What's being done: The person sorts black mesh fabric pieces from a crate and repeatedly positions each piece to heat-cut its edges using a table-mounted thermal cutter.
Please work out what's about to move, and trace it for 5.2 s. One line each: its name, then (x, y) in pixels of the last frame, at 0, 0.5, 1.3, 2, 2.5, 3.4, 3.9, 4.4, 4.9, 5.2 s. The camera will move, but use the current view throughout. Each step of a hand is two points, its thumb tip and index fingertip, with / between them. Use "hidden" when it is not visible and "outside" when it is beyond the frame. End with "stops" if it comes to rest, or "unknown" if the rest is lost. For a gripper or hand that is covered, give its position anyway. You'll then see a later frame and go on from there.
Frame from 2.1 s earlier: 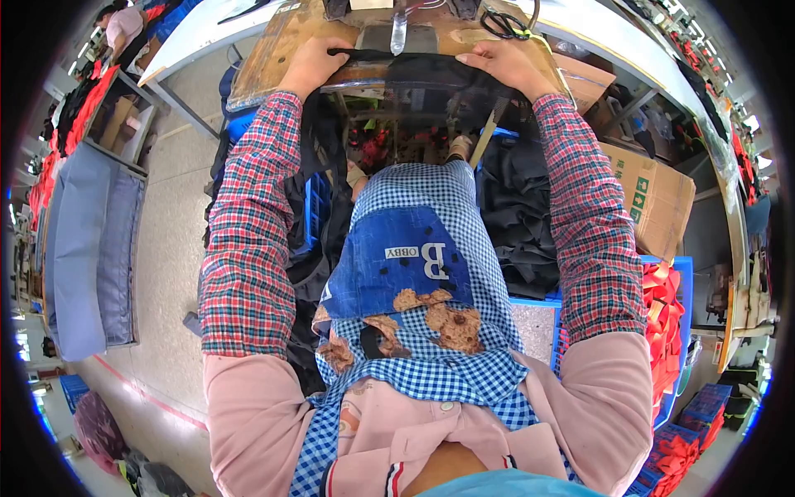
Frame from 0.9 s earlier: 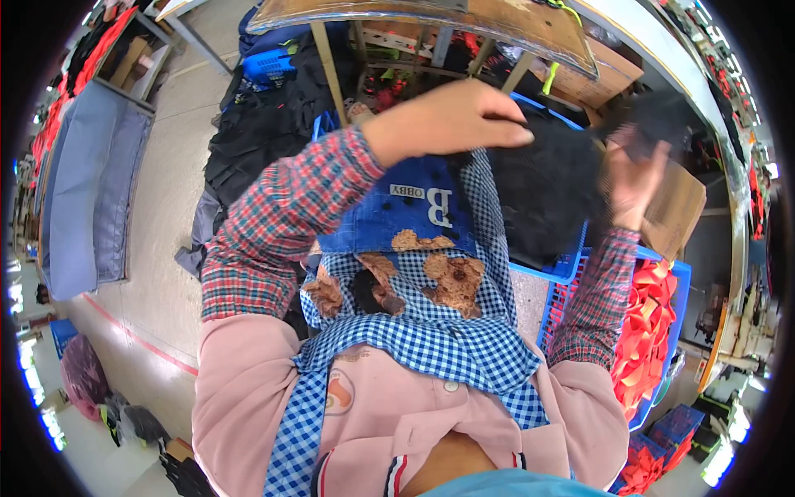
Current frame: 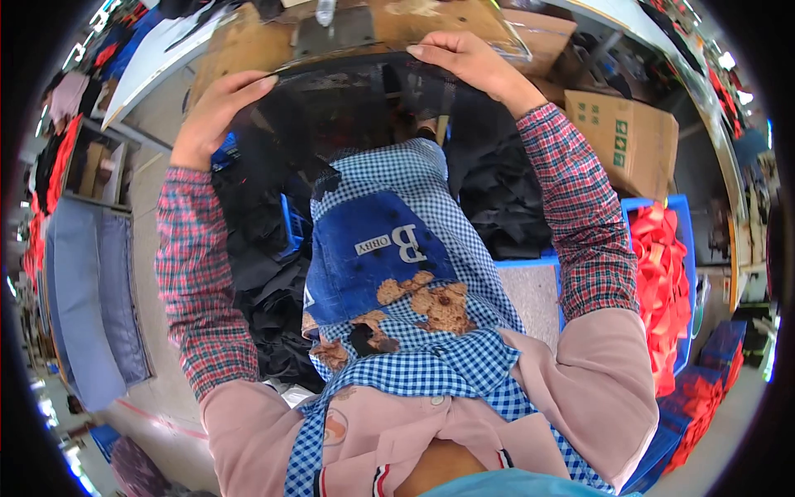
long black mesh strip: (342, 93) (307, 73) (300, 70) (291, 76) (266, 86) (264, 88) (258, 91) (303, 146) (377, 194) (445, 189)
black mesh piece: hidden hidden hidden hidden (386, 48) (385, 52) (387, 46) (524, 73) hidden hidden
left hand: (271, 80)/(273, 83) (250, 63)/(253, 64) (244, 66)/(251, 57) (230, 76)/(238, 67) (230, 75)/(240, 67) (227, 78)/(234, 68) (226, 76)/(235, 66) (286, 148)/(299, 134) (378, 173)/(373, 160) (445, 165)/(440, 158)
right hand: (415, 53)/(419, 63) (357, 33)/(373, 28) (351, 31)/(368, 27) (358, 24)/(366, 27) (351, 22)/(360, 23) (348, 22)/(356, 24) (350, 15)/(362, 17) (513, 25)/(513, 24) (326, 70)/(313, 85) (498, 105)/(482, 104)

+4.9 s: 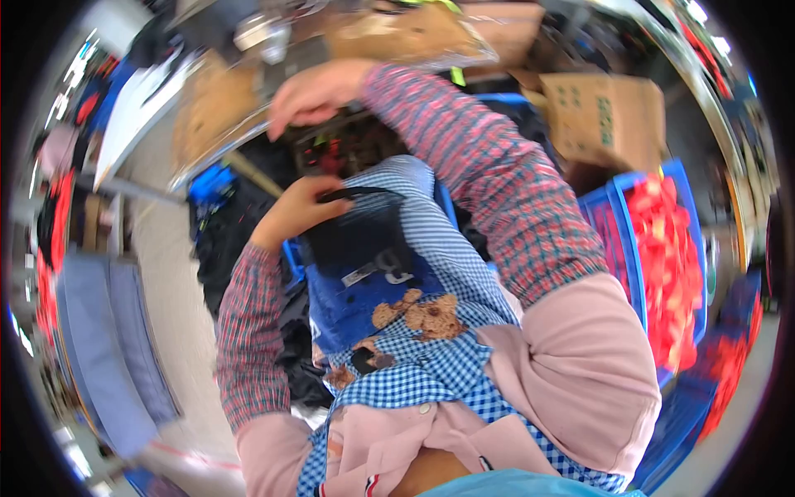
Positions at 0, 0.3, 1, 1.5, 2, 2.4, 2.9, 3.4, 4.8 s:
long black mesh strip: (352, 226) (404, 211) (464, 179) (509, 155) (465, 167) (479, 165) (471, 163) (468, 168) (514, 159)
left hand: (348, 207)/(343, 196) (399, 190)/(396, 184) (468, 154)/(460, 152) (515, 140)/(505, 136) (488, 157)/(472, 139) (500, 187)/(511, 155) (489, 169)/(501, 154) (487, 168)/(499, 154) (515, 141)/(509, 137)
right hand: (284, 126)/(277, 141) (449, 119)/(434, 122) (508, 183)/(528, 166) (510, 191)/(528, 176) (560, 197)/(558, 203) (556, 198)/(553, 203) (544, 208)/(549, 210) (568, 185)/(570, 187) (524, 183)/(530, 177)

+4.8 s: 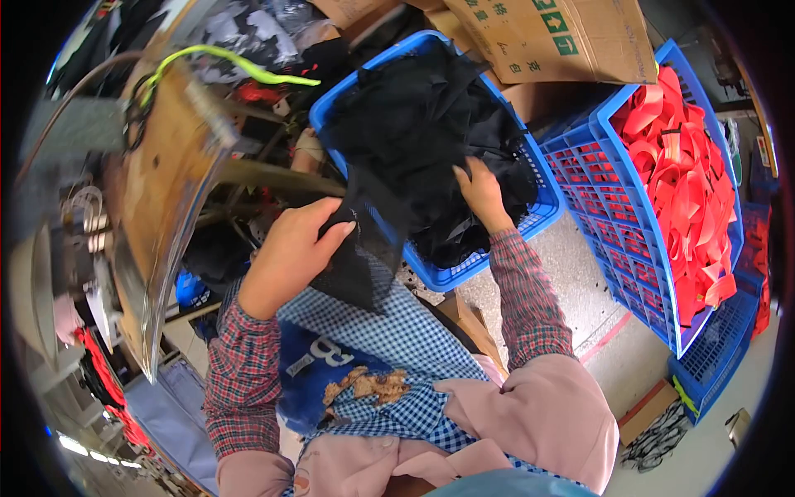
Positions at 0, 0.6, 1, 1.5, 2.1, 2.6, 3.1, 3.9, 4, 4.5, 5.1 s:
long black mesh strip: (360, 248) (201, 352) (259, 371) (239, 393) (196, 378) (180, 305) (180, 286) (182, 287) (180, 287) (178, 299) (179, 301)
left hand: (351, 225)/(351, 209) (187, 371)/(192, 372) (210, 389)/(218, 383) (235, 374)/(209, 368) (177, 399)/(178, 390) (156, 330)/(160, 325) (153, 300)/(154, 293) (155, 302)/(157, 296) (157, 306)/(158, 296) (159, 319)/(160, 311) (157, 320)/(160, 311)
right hand: (457, 171)/(467, 155) (171, 269)/(181, 260) (261, 300)/(245, 272) (232, 396)/(232, 384) (176, 352)/(180, 339) (169, 257)/(183, 237) (168, 246)/(178, 223) (172, 240)/(180, 220) (170, 241)/(179, 221) (162, 253)/(172, 223) (168, 243)/(179, 221)

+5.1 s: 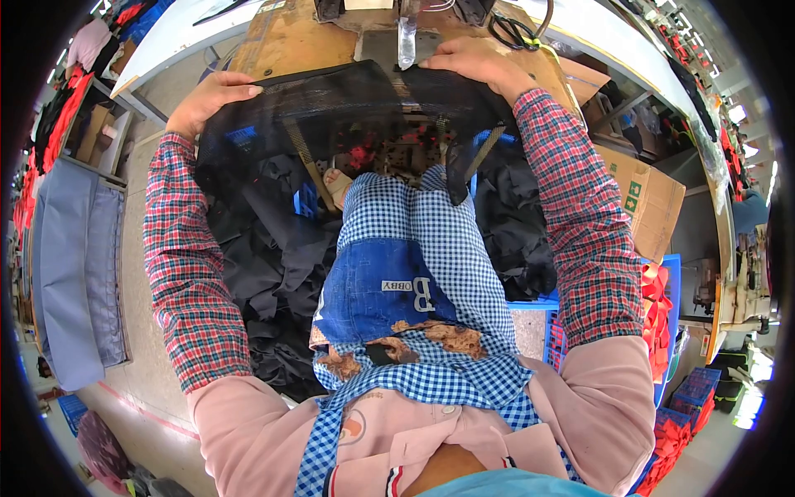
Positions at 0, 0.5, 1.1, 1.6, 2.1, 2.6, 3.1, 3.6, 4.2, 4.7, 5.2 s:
long black mesh strip: (304, 106) (298, 111) (261, 191) (297, 251) (379, 273) (563, 183) (439, 252) (416, 212) (423, 248) (415, 241) (361, 106)
black mesh piece: (457, 109) (456, 110) (583, 179) hidden hidden hidden hidden hidden hidden hidden hidden
left hand: (255, 89)/(256, 89) (253, 93)/(252, 90) (239, 175)/(243, 166) (260, 245)/(257, 230) (391, 239)/(386, 231) (387, 304)/(389, 249) (478, 291)/(488, 232) (418, 234)/(413, 213) (437, 243)/(420, 228) (439, 228)/(445, 194) (337, 98)/(344, 89)
right hand: (423, 63)/(434, 67) (420, 63)/(432, 65) (556, 71)/(545, 61) (419, 230)/(412, 196) (421, 243)/(411, 186) (695, 146)/(685, 125) (467, 270)/(438, 202) (585, 292)/(626, 240) unknown

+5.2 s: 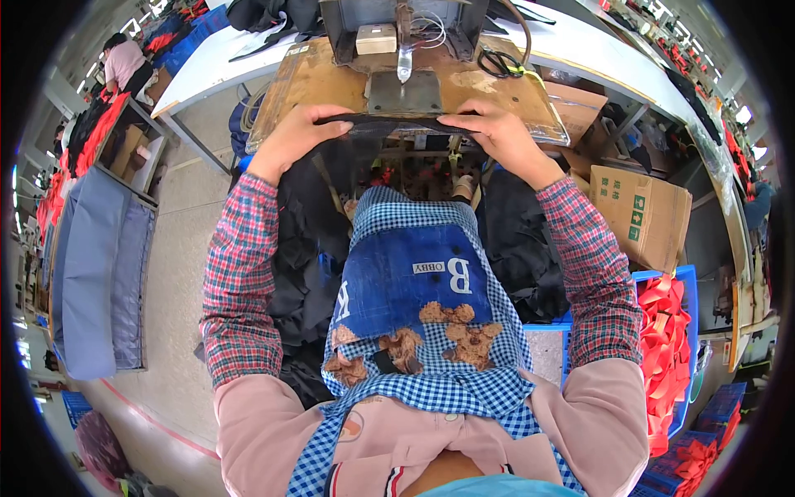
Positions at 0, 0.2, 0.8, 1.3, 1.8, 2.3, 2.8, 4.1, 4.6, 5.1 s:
long black mesh strip: (366, 134) (353, 124) (348, 123) (343, 124) (338, 126) (334, 129) (333, 129) (347, 219) (438, 226) (432, 244)
left hand: (347, 128)/(354, 121) (353, 112)/(354, 106) (362, 106)/(366, 99) (358, 105)/(363, 99) (347, 107)/(352, 100) (348, 105)/(349, 100) (348, 107)/(353, 101) (376, 185)/(368, 150) (394, 252)/(393, 253) (452, 247)/(461, 220)
right hand: (470, 133)/(447, 119) (464, 112)/(439, 104) (461, 104)/(439, 98) (460, 106)/(437, 98) (468, 106)/(442, 98) (456, 101)/(432, 96) (453, 100)/(430, 96) (440, 95)/(434, 98) (538, 149)/(538, 138) (473, 243)/(467, 225)

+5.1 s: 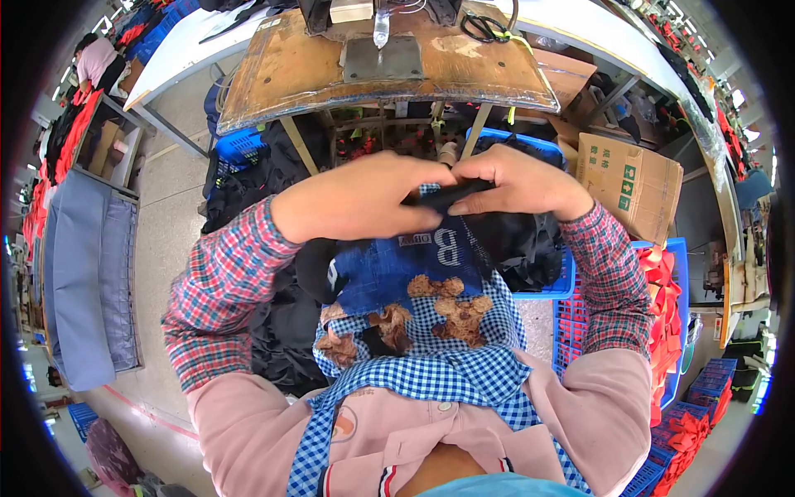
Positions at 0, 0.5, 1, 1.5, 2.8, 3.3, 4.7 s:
long black mesh strip: (416, 217) (401, 143) (359, 93) (347, 96) (316, 105) (313, 108) (309, 112)
black mesh piece: hidden hidden hidden hidden (454, 90) (455, 86) (483, 88)
left hand: (439, 221)/(447, 191) (343, 134)/(344, 148) (340, 75)/(340, 74) (347, 73)/(351, 68) (345, 75)/(349, 70) (343, 73)/(346, 68) (330, 78)/(338, 68)
right hand: (461, 215)/(454, 196) (482, 134)/(474, 127) (441, 77)/(442, 64) (441, 70)/(443, 65) (434, 69)/(434, 60) (432, 66)/(432, 55) (478, 69)/(478, 51)

